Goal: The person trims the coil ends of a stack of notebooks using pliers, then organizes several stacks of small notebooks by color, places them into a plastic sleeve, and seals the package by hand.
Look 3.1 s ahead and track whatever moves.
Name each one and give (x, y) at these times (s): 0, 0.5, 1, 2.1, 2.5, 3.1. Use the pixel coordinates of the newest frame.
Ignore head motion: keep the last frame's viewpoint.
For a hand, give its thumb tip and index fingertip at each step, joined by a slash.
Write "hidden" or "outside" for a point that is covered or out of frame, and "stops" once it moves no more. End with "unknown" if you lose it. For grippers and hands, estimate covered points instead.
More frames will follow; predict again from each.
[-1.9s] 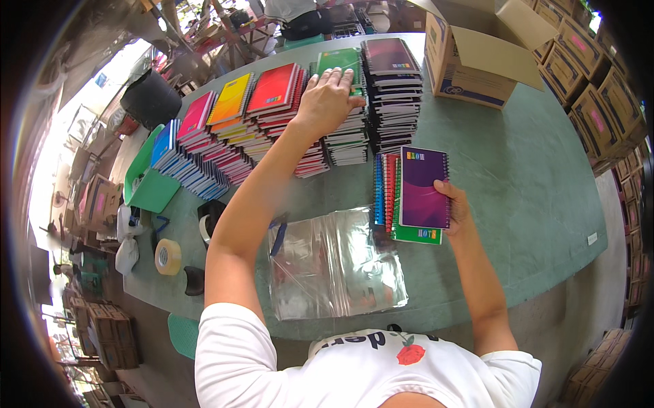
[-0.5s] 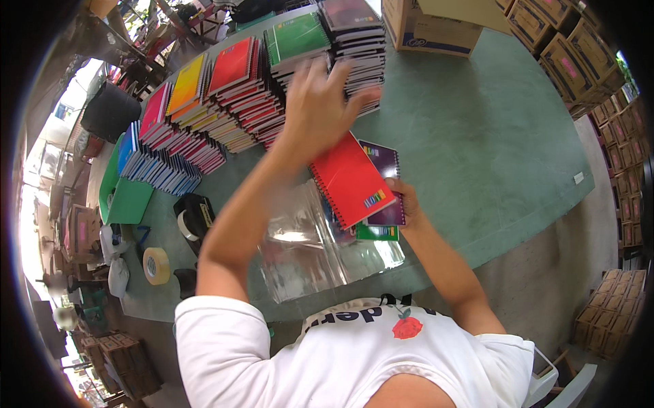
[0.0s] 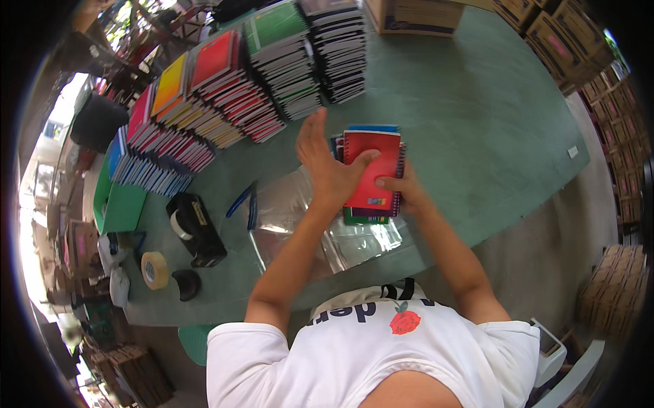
stack of small spiral notebooks: (371, 175) (430, 157) (427, 154) (427, 172) (427, 172) (421, 166)
red spiral notebook: (371, 170) (420, 179) (415, 171) (378, 128) (421, 169) (435, 161)
purple spiral notebook: (376, 211) hidden hidden (415, 168) (485, 161) (412, 169)
left hand: (370, 157)/(327, 113) (412, 182)/(394, 125) (413, 180)/(410, 138) (367, 122)/(367, 108) (424, 149)/(440, 138) (414, 165)/(398, 143)
right hand: (379, 183)/(374, 151) (419, 184)/(440, 142) (411, 170)/(435, 145) (429, 178)/(439, 167) (495, 167)/(498, 156) (444, 153)/(441, 155)

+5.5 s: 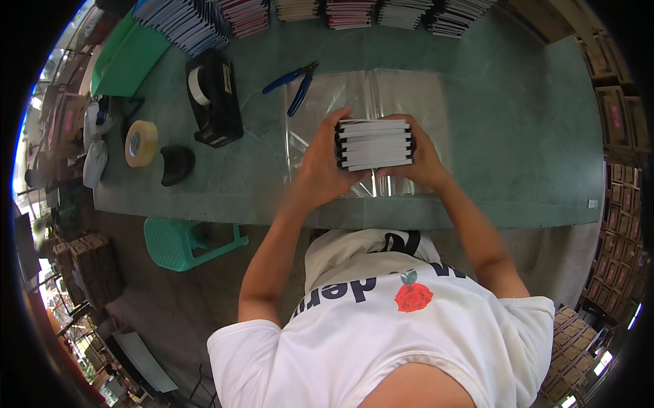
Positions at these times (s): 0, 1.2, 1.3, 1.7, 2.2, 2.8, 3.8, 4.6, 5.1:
stack of small spiral notebooks: (375, 145) (376, 121) (377, 121) (370, 122) (368, 121) (375, 125) (362, 126) (346, 125) (338, 124)
clear plastic wrapping sheet: (366, 133) (366, 133) (366, 133) (365, 137) (367, 135) (367, 133) (366, 133) (357, 151) (340, 136)
left hand: (369, 166)/(341, 110) (383, 146)/(361, 135) (375, 143)/(352, 132) (319, 197)/(316, 178) (371, 109)/(344, 81) (398, 75)/(406, 46) (377, 115)/(384, 101) outside unknown
right hand: (378, 176)/(387, 119) (424, 123)/(427, 107) (422, 124)/(422, 110) (437, 141)/(438, 143) (385, 151)/(392, 149) (381, 165)/(379, 146) (376, 146)/(372, 128) (339, 171)/(329, 140) (362, 152)/(349, 122)

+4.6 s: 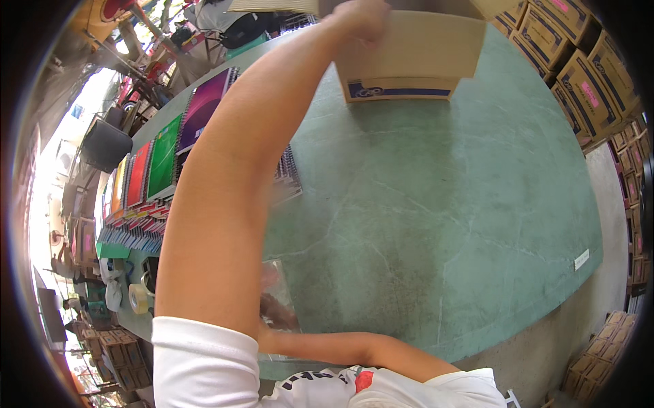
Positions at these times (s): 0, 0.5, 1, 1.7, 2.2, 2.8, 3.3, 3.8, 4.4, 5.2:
stack of small spiral notebooks: (235, 303) (231, 302) (236, 297) (249, 294) (252, 293) (245, 299) (249, 300) (254, 297) (246, 301) (252, 297)
clear plastic wrapping sheet: (276, 304) (244, 309) (240, 322) (229, 330) (228, 331) (230, 322) (235, 315) (227, 322) (234, 318) (238, 314)
open cardboard box: (404, 53) outside (81, 328) (114, 312) (115, 328) (114, 308) stops
right hand: (226, 341)/(217, 321) (241, 326)/(230, 305) (243, 322)/(228, 299) (257, 322)/(234, 301) (259, 319)/(237, 300) (247, 327)/(230, 304) (249, 332)/(231, 307) (251, 331)/(236, 306) (246, 331)/(229, 306) (250, 329)/(232, 301)

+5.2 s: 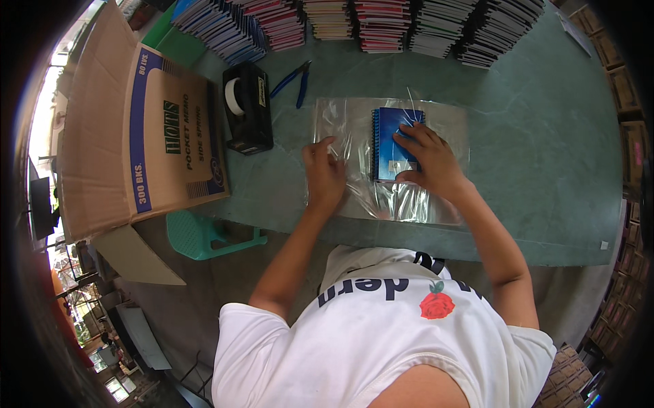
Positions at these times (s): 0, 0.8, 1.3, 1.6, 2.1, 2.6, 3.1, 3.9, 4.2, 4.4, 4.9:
left hand: (340, 164)/(326, 140) (403, 166)/(392, 166) (400, 172)/(394, 171) (389, 151)/(377, 150) (320, 150)/(317, 152) (299, 142)/(288, 141) (410, 173)/(404, 153) (340, 161)/(337, 150) (340, 154)/(335, 143) (371, 93)/(373, 72) (384, 110)/(384, 115)
right hand: (402, 180)/(398, 136) (395, 178)/(393, 131) (401, 181)/(404, 156) (399, 184)/(404, 163) (399, 179)/(402, 140) (400, 177)/(402, 144) (406, 171)/(402, 141) (401, 173)/(399, 142) (402, 174)/(399, 142) (402, 172)/(399, 142) (416, 166)/(421, 138)

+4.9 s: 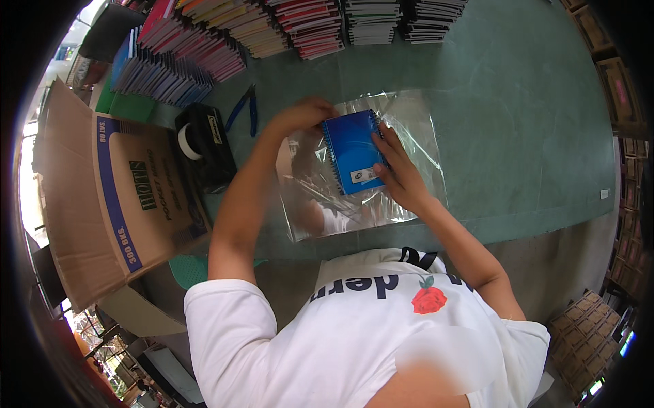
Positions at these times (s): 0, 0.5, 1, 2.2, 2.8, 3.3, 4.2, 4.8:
open cardboard box: (121, 199) (121, 199) (121, 199) (121, 199) (121, 199) (121, 199) (121, 199) (124, 223)
blue-handled pliers: (245, 107) (245, 107) (245, 107) (245, 107) (245, 107) (245, 107) (263, 80) (284, 143)
left hand: (337, 114)/(339, 118) (352, 105)/(358, 99) (371, 108)/(374, 101) (356, 179)/(351, 178) (366, 182)/(353, 183) (373, 184)/(359, 179) (287, 91)/(276, 93) (223, 188)/(195, 189)
right hand: (378, 166)/(377, 135) (356, 178)/(351, 147) unknown

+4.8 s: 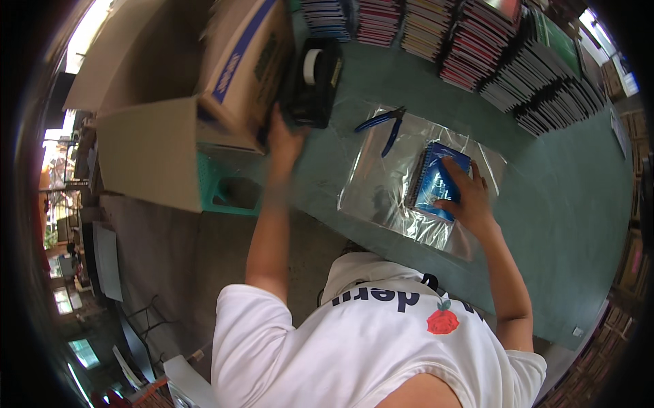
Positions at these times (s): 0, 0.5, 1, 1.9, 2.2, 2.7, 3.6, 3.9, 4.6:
open cardboard box: (199, 82) (189, 95) (182, 112) (189, 123) (181, 111) (189, 96) stops
left hand: (308, 123)/(283, 105) (315, 113)/(274, 73) (123, 128)/(115, 122) (196, 160)/(186, 159) (180, 141)/(160, 141) (237, 163)/(207, 160) (325, 118)/(328, 122) (383, 144)/(376, 142) (436, 184)/(426, 157)
right hand: (441, 206)/(447, 161) (444, 206)/(453, 162) (442, 198)/(449, 157) (441, 198)/(447, 159) (440, 195)/(445, 157) (443, 199)/(450, 157) (440, 205)/(453, 157) (438, 204)/(457, 152) (450, 195)/(470, 171)

